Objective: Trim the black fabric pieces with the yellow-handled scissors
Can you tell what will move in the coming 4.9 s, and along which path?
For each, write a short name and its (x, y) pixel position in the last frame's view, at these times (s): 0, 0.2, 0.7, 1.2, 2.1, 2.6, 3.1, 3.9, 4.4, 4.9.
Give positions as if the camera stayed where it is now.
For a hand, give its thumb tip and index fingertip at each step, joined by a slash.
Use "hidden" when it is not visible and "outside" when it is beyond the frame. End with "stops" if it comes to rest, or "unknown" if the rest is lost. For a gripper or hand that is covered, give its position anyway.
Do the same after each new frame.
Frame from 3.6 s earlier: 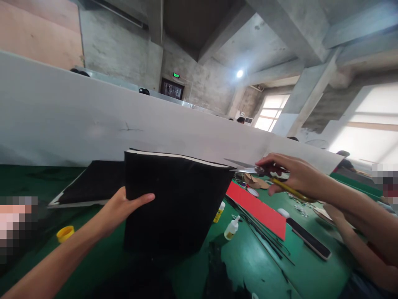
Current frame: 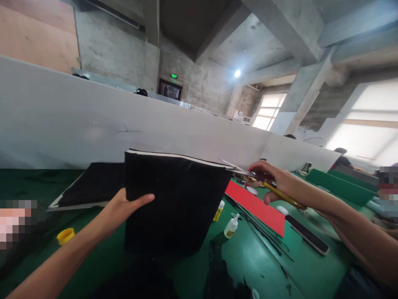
yellow-and-red-handled scissors: (256, 176) (256, 177) (256, 179) (267, 183) hidden hidden (205, 204) (193, 272) (186, 271) (184, 274)
black fabric-covered board: (173, 203) (173, 203) (172, 203) (177, 199) (172, 214) (173, 220) (177, 224) (170, 226) stops
left hand: (157, 192)/(155, 189) (156, 191)/(154, 188) (155, 193)/(154, 188) (154, 195)/(153, 186) (150, 204)/(151, 209) (153, 210)/(152, 216) (162, 215)/(160, 218) (164, 215)/(164, 218) stops
right hand: (258, 204)/(249, 173) (255, 204)/(249, 173) (252, 202)/(252, 176) (275, 199)/(254, 174) unknown

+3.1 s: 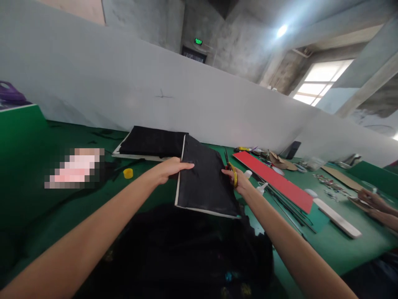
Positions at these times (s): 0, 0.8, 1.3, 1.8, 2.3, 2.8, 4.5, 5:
yellow-and-red-handled scissors: (230, 169) (223, 207) (218, 203) (217, 204) (215, 204) (213, 205) hidden hidden
black fabric-covered board: (206, 179) (202, 177) (202, 177) (202, 177) (202, 176) (202, 176) (187, 195) (188, 200)
left hand: (197, 166)/(194, 169) (197, 168)/(196, 171) (197, 167)/(197, 171) (196, 167)/(197, 171) (197, 168)/(197, 171) (197, 168)/(197, 172) (237, 190)/(223, 194) (185, 167)/(180, 173)
right hand: (223, 166)/(222, 165) (235, 212)/(222, 196) (227, 208)/(221, 193) (226, 211)/(221, 194) (223, 210)/(219, 193) (220, 210)/(217, 194) unknown

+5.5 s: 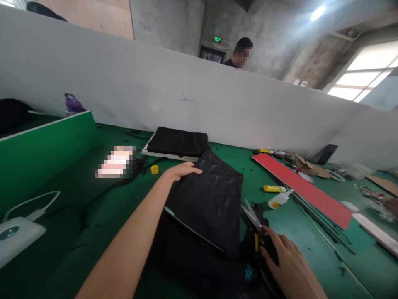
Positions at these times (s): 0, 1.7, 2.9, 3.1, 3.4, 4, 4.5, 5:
yellow-and-red-handled scissors: (261, 233) (299, 245) stops
black fabric-covered board: (208, 199) (220, 182) stops
black cloth with colorful print: (202, 266) (205, 235) (208, 237) (208, 237) (204, 223) (207, 228) (206, 225) (208, 235)
left hand: (203, 173)/(203, 173) (187, 174)/(178, 182) (254, 196)/(245, 196) (250, 205)/(246, 197) (238, 175)/(237, 175) (243, 202)/(230, 193) (222, 171)/(218, 161) (244, 209)/(237, 209)
right hand: (265, 247)/(264, 229) (181, 277)/(180, 249) (256, 190)/(249, 180) (267, 188)/(269, 164) (253, 210)/(234, 187) (257, 186)/(244, 190) (242, 207)/(240, 203) (252, 202)/(244, 199)

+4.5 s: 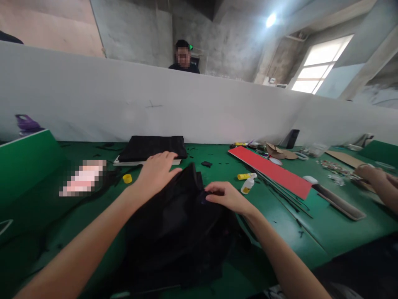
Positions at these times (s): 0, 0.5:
black cloth with colorful print: (183, 224) (186, 233)
left hand: (185, 169)/(183, 160) (203, 199)/(201, 201)
right hand: (205, 198)/(204, 195) (213, 192)/(208, 191)

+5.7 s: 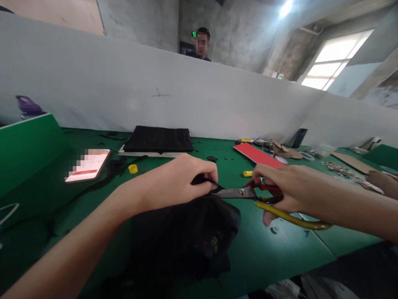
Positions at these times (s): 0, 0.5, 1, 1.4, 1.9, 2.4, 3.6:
yellow-and-red-handled scissors: hidden (249, 190) (245, 193) (243, 195) (229, 194) (229, 191) (181, 209)
black cloth with colorful print: (185, 234) (185, 233) (185, 230) (186, 228) (184, 228) (184, 229) (177, 237)
small black fabric piece: hidden hidden (211, 174) (209, 165) (206, 161) (207, 162) (165, 114)
left hand: (209, 185)/(214, 191) (213, 176)/(212, 180) (214, 174)/(205, 178) (212, 166)/(198, 169) (211, 160)/(199, 164) (213, 160)/(202, 167) (170, 109)/(167, 122)

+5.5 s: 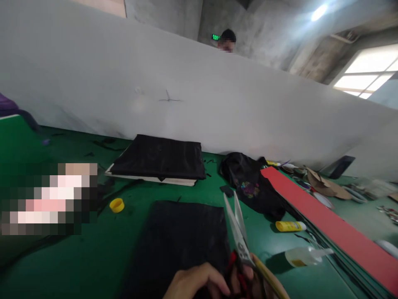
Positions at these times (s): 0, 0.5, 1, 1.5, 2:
yellow-and-red-handled scissors: hidden hidden (258, 265) (234, 286) (239, 282)
small black fabric piece: hidden (215, 283) (205, 255) (201, 252) (200, 252)

